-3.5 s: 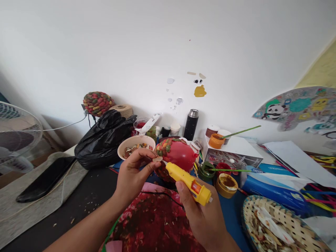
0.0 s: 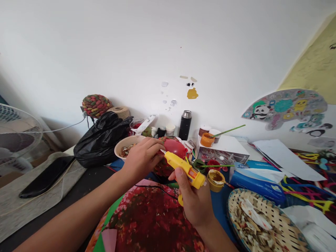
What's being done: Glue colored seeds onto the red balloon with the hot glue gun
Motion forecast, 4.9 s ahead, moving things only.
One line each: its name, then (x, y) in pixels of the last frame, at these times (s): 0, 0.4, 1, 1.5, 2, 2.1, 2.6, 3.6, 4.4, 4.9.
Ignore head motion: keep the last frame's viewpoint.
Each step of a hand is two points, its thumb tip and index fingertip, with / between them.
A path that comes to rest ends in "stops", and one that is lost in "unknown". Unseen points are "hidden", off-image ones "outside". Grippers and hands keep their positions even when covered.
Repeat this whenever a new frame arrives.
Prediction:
yellow hot glue gun: (184, 169) (185, 169) (185, 169) (185, 169) (186, 168) (186, 169) (182, 173) (180, 173) (175, 176) (177, 175)
left hand: (161, 150)/(164, 152) (161, 153)/(165, 151) (160, 154)/(165, 150) (161, 154)/(163, 152) (154, 148)/(156, 147) (139, 140)/(140, 138) (128, 153)/(128, 154) (131, 147)/(133, 146) (136, 147)/(136, 148) (138, 148)/(138, 151)
right hand: (177, 167)/(168, 178) (177, 168)/(168, 179) (176, 168)/(167, 178) (177, 168)/(169, 180) (178, 166)/(170, 179) (178, 166)/(169, 179) (172, 171)/(166, 182) (170, 172)/(165, 184) (166, 174)/(163, 186) (166, 174)/(167, 189)

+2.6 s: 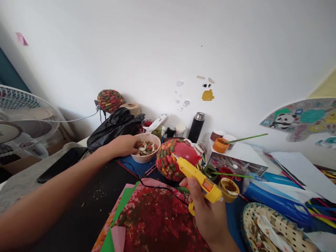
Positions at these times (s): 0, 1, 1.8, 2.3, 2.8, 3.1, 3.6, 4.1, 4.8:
yellow hot glue gun: (198, 179) (197, 180) (191, 182) (192, 181) (197, 177) (200, 176) (199, 178) (197, 177) (201, 176)
olive green seed: hidden hidden hidden hidden hidden (179, 166) (181, 171) (179, 172) (166, 176)
left hand: (138, 151)/(138, 151) (141, 144)/(142, 144) (145, 145)/(146, 146) (147, 146)/(148, 150) (166, 155)/(159, 156) (186, 161)/(173, 166) (181, 170)/(179, 170) (181, 175)/(177, 175) (170, 175)/(167, 178)
right hand: (190, 177)/(180, 187) (188, 178)/(179, 188) (183, 179)/(177, 191) (183, 179)/(181, 195) (187, 177)/(180, 184) (184, 174)/(181, 177) (184, 174)/(178, 175) (181, 174)/(180, 185) (188, 174)/(182, 184)

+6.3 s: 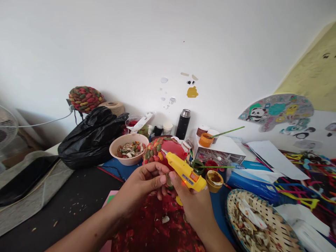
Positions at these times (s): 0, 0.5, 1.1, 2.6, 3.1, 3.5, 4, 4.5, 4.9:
yellow hot glue gun: (186, 172) (196, 166) (201, 163) (202, 161) (198, 162) (197, 165) (204, 163) (198, 169) (184, 177)
olive green seed: (169, 180) (144, 154) (149, 140) (146, 145) (149, 144) (148, 143) (148, 141) (147, 140) (150, 163)
left hand: (169, 177)/(168, 174) (143, 154)/(143, 153) (151, 137)/(147, 133) (147, 145)/(145, 146) (150, 145)/(149, 145) (161, 134)/(156, 136) (164, 131)/(160, 134) (148, 136)/(146, 137) (150, 161)/(151, 159)
right hand: (170, 172)/(168, 172) (185, 163)/(177, 173) (191, 159)/(180, 168) (191, 156)/(185, 158) (189, 158)/(181, 162) (187, 161)/(177, 163) (194, 158)/(184, 161) (186, 167)/(177, 170) (175, 182)/(165, 183)

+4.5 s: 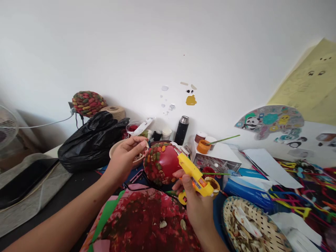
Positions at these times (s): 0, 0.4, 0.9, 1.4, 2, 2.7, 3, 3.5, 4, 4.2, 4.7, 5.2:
yellow hot glue gun: (194, 175) (181, 182) (191, 179) (191, 179) (195, 178) (179, 182) (179, 182) (176, 184) stops
olive green seed: (147, 146) (149, 168) hidden hidden hidden (148, 162) (150, 161) (152, 166) stops
left hand: (149, 142)/(146, 142) (149, 167)/(150, 165) (167, 207)/(171, 202) (168, 210)/(171, 202) (173, 236)/(183, 226) (148, 161)/(147, 157) (149, 160)/(148, 156) (152, 166)/(149, 163) stops
right hand: (183, 173)/(175, 176) (173, 188)/(163, 188) (189, 178)/(172, 178) (187, 180)/(169, 184) (194, 176)/(175, 179) (175, 182)/(163, 190) (172, 183)/(163, 192) (168, 185)/(167, 200) (168, 183)/(167, 203) (167, 183)/(168, 202) stops

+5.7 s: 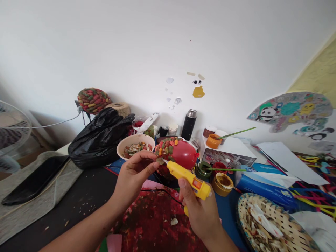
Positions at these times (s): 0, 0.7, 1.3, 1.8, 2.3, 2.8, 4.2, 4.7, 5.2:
left hand: (162, 162)/(156, 160) (159, 161)/(155, 158) (159, 161)/(154, 158) (155, 158)/(151, 155) (156, 159)/(152, 157) stops
right hand: (180, 177)/(174, 192) (178, 176)/(182, 201) (178, 175)/(184, 201) (180, 177)/(176, 194) (179, 178)/(180, 200) stops

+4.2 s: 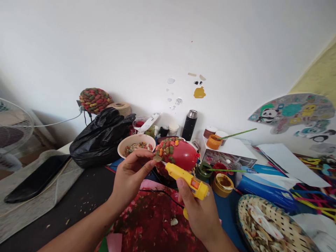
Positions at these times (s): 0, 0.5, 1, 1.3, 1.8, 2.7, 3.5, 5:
yellow hot glue gun: (187, 180) (187, 180) (187, 180) (187, 180) (188, 180) (214, 173) (214, 172) (207, 173)
left hand: (157, 159)/(153, 157) (157, 160)/(153, 157) (156, 160)/(153, 157) (156, 161)/(153, 158) (156, 160)/(153, 158) (147, 141)/(145, 139) (173, 149)/(178, 151) (173, 152)/(179, 155)
right hand: (178, 177)/(180, 201) (178, 177)/(180, 200) (178, 178)/(181, 200) (178, 177)/(183, 200) (178, 177)/(183, 201) (212, 166)/(194, 182) (215, 165)/(192, 182) (205, 168)/(186, 185)

